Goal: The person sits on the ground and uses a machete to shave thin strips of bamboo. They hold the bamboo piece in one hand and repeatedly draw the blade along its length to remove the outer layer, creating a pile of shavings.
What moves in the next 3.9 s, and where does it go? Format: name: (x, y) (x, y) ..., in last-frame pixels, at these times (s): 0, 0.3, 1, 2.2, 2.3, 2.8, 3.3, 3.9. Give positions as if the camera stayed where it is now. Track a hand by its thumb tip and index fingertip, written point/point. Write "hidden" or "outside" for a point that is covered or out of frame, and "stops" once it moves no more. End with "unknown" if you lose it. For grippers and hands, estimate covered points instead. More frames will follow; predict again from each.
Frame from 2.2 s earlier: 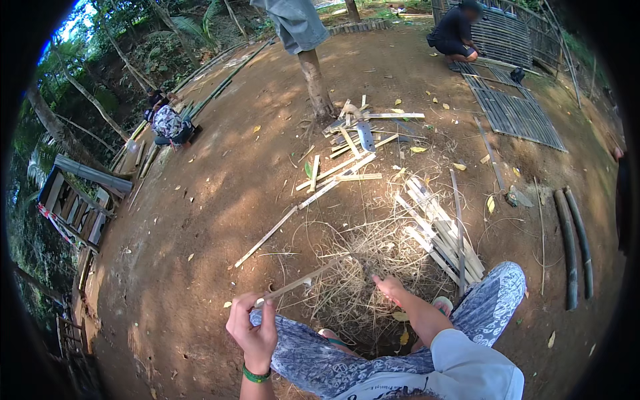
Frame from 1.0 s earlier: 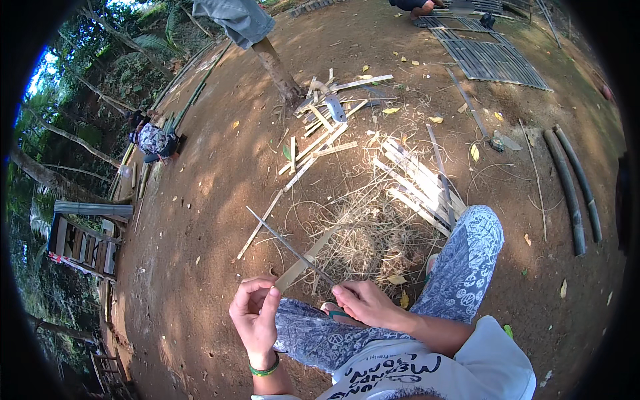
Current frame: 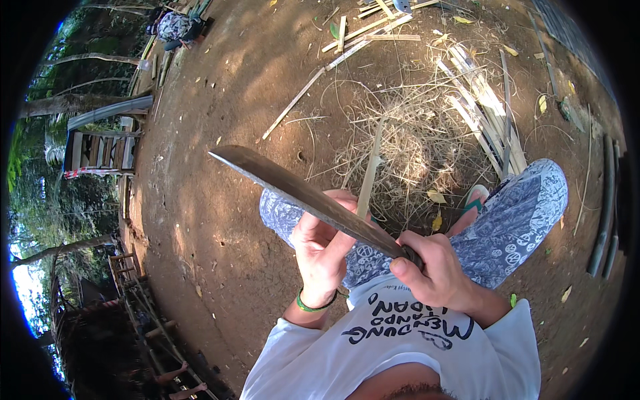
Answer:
machete: (320, 204) (316, 207) (310, 216) (319, 192) (309, 203) (329, 181) (356, 156) (351, 156)
bamboo strip with a node: (371, 172) (370, 172) (365, 175) (364, 162) (363, 164) (361, 161) (359, 160) (354, 162)
left hand: (360, 228)/(354, 208) (358, 232)/(352, 212) (295, 242)/(277, 217) (342, 226)/(331, 215) (341, 226)/(330, 216) (342, 228)/(334, 218) (342, 230)/(333, 221) (339, 223)/(329, 215)
right hand: (387, 268)/(391, 223) (391, 269)/(399, 261) (381, 266)/(396, 256) (376, 243)/(387, 242) (373, 250)/(385, 246) (378, 223)/(386, 224) (387, 190)/(391, 203) (383, 190)/(393, 200)

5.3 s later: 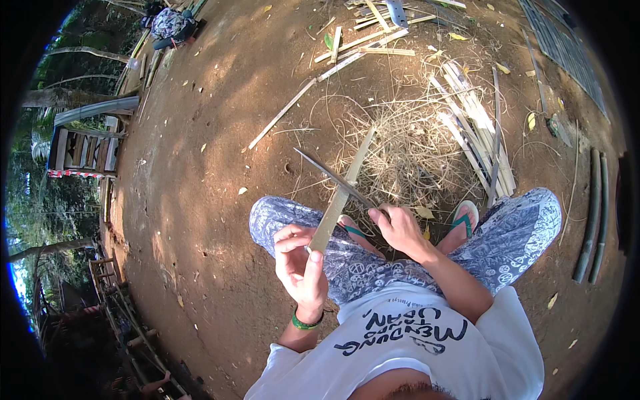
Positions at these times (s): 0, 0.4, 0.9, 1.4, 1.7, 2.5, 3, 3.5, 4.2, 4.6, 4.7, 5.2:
machete: (342, 184) (357, 174) (358, 176) (321, 228) (323, 227) (309, 225) (303, 233) (307, 241) (320, 261) (319, 277) (319, 276) (312, 274)
bamboo strip with a node: (342, 192) (345, 192) (348, 200) (372, 194) (371, 195) (373, 192) (365, 191) (362, 199) (357, 208) stops
left hand: (320, 260)/(306, 244) (323, 254)/(312, 244) (338, 256)/(332, 238) (369, 245)/(354, 226) (368, 247)/(350, 233) (358, 246)/(348, 230) (347, 249)/(343, 232) (341, 262)/(338, 246) (346, 275)/(331, 248) (353, 282)/(347, 258) (356, 282)/(352, 260) (353, 279)/(343, 257)
right hand: (373, 218)/(378, 223) (380, 211)/(388, 226) (391, 224)/(390, 253) (400, 285)/(409, 274) (404, 285)/(412, 277) (377, 283)/(390, 256) (375, 288)/(389, 256) (377, 285)/(387, 273) (389, 291)/(400, 282) (390, 298)/(405, 286) (390, 298)/(406, 287) (383, 295)/(396, 286)

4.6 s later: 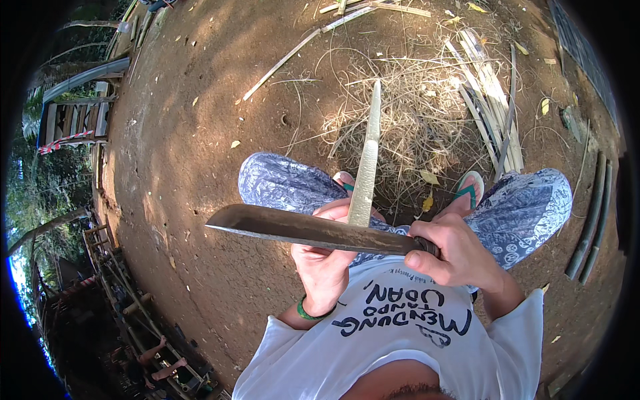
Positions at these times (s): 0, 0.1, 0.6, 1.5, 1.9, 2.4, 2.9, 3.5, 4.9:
machete: (322, 232) (322, 231) (313, 228) (338, 179) (349, 140) (355, 145) (371, 124) (483, 61) (531, 145)
bamboo strip with a node: (368, 160) (369, 161) (365, 160) (365, 152) (360, 149) (352, 143) (351, 138) (339, 128) (427, 52)
left hand: (362, 240)/(356, 211) (365, 240)/(362, 213) (362, 236)/(352, 210) (350, 229)/(337, 206) (338, 224)/(328, 202) (327, 210)/(318, 187) (328, 203)/(320, 184) (303, 185)/(309, 157) outside
right hand: (405, 262)/(417, 249) (405, 262)/(417, 249) (397, 258)/(407, 247) (394, 202)/(406, 204) (386, 173)/(402, 180) (387, 170)/(400, 174) (389, 156)/(403, 170) (477, 133)/(479, 141) (516, 164)/(518, 165)

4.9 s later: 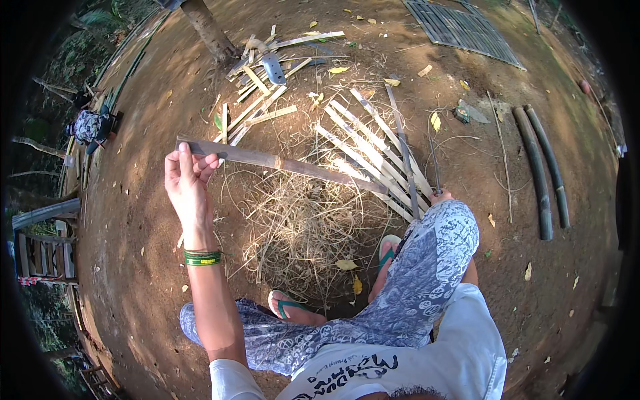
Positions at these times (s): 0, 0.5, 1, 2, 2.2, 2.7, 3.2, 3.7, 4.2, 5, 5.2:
machete: (436, 168) (420, 164) (488, 72) outside (426, 34) (344, 111) (279, 69) (178, 150) (232, 266) (226, 310) (227, 310)
bamboo strip with a node: (285, 164) (309, 172) stops
bamboo strip with dark skin: (403, 148) (403, 148) (431, 115) (287, 128) (242, 186) (211, 234) (299, 180) (251, 213) (262, 265) (263, 272) (263, 271)
pale bamboo strip: hidden hidden (379, 116) (355, 186) stops
left hand: (183, 150)/(188, 149) (261, 183)/(251, 172) (240, 222)/(235, 213) (184, 247)/(216, 215) (137, 284)/(145, 269) (107, 331)/(118, 322) (201, 227)/(188, 205) (203, 239)/(189, 228) (256, 296)/(239, 299) (261, 307)/(259, 311) (261, 313)/(260, 317)
right hand: (430, 196)/(434, 194) (428, 200)/(433, 194) (470, 116)/(478, 116) outside/(462, 1) (387, 63)/(395, 64) (328, 151)/(330, 132) (243, 160)/(260, 117) (231, 246)/(230, 222) (292, 330)/(289, 318) (286, 346)/(294, 329) (289, 343)/(295, 328)

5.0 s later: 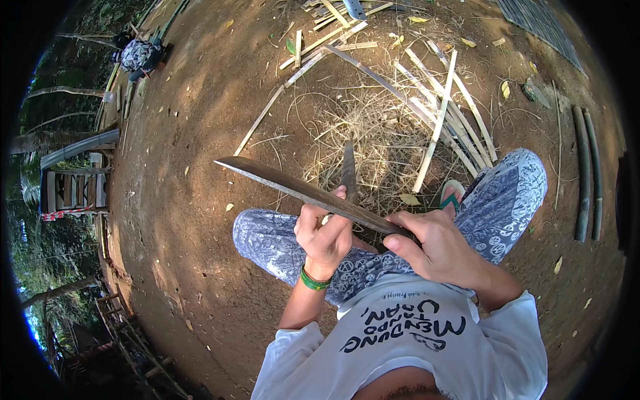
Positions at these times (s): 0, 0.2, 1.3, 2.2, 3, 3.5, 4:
machete: (318, 197) (315, 200) (310, 187) (369, 146) (277, 170) (287, 192) (290, 208)
bamboo strip with dark skin: (349, 175) (349, 173) (335, 172) (318, 163) (308, 169) (325, 175) (328, 174)
left hand: (349, 206)/(353, 205) (348, 212)/(351, 213) (345, 235)/(321, 202) (297, 217)/(291, 213) (296, 198)/(286, 191) (320, 208)/(307, 210) (325, 217)/(310, 211)
right hand: (384, 244)/(388, 229) (383, 244)/(386, 232) (363, 226)/(376, 219) (374, 153)/(391, 162) (340, 210)/(345, 224) (348, 234)/(357, 226) (355, 245)/(371, 228)

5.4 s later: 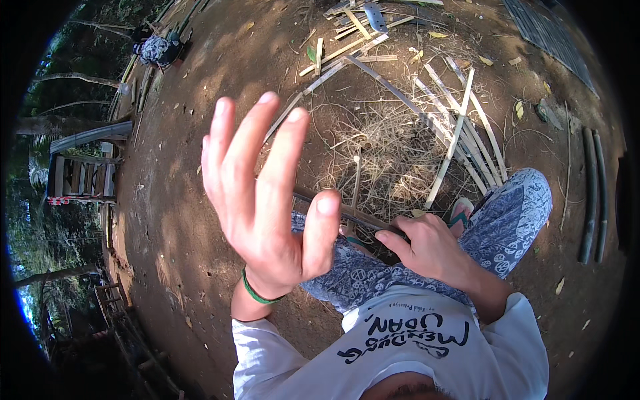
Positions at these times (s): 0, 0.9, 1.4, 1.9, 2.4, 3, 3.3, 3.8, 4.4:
machete: (340, 210) (356, 153) (374, 154) (330, 139) (318, 200) (316, 215) (315, 217) (318, 209) (310, 207)
bamboo strip with dark skin: (356, 188) (339, 188) (327, 183) (325, 184) (330, 179) (340, 186) (341, 184) (342, 184) (325, 188)
left hand: (332, 193)/(287, 127) (325, 222)/(316, 223) (296, 224)/(288, 224) (308, 217)/(302, 210) (310, 207)/(298, 193) (336, 219)/(325, 204) (338, 219)/(326, 203) (332, 228)/(320, 215) (311, 234)/(302, 223)
right hand: (377, 241)/(401, 243) (369, 162)/(386, 173) (380, 162)/(395, 174) (361, 165)/(373, 183) (376, 234)/(384, 227) (377, 252)/(390, 240) (373, 254)/(391, 242) (371, 238)/(379, 239) (354, 223)/(362, 229)

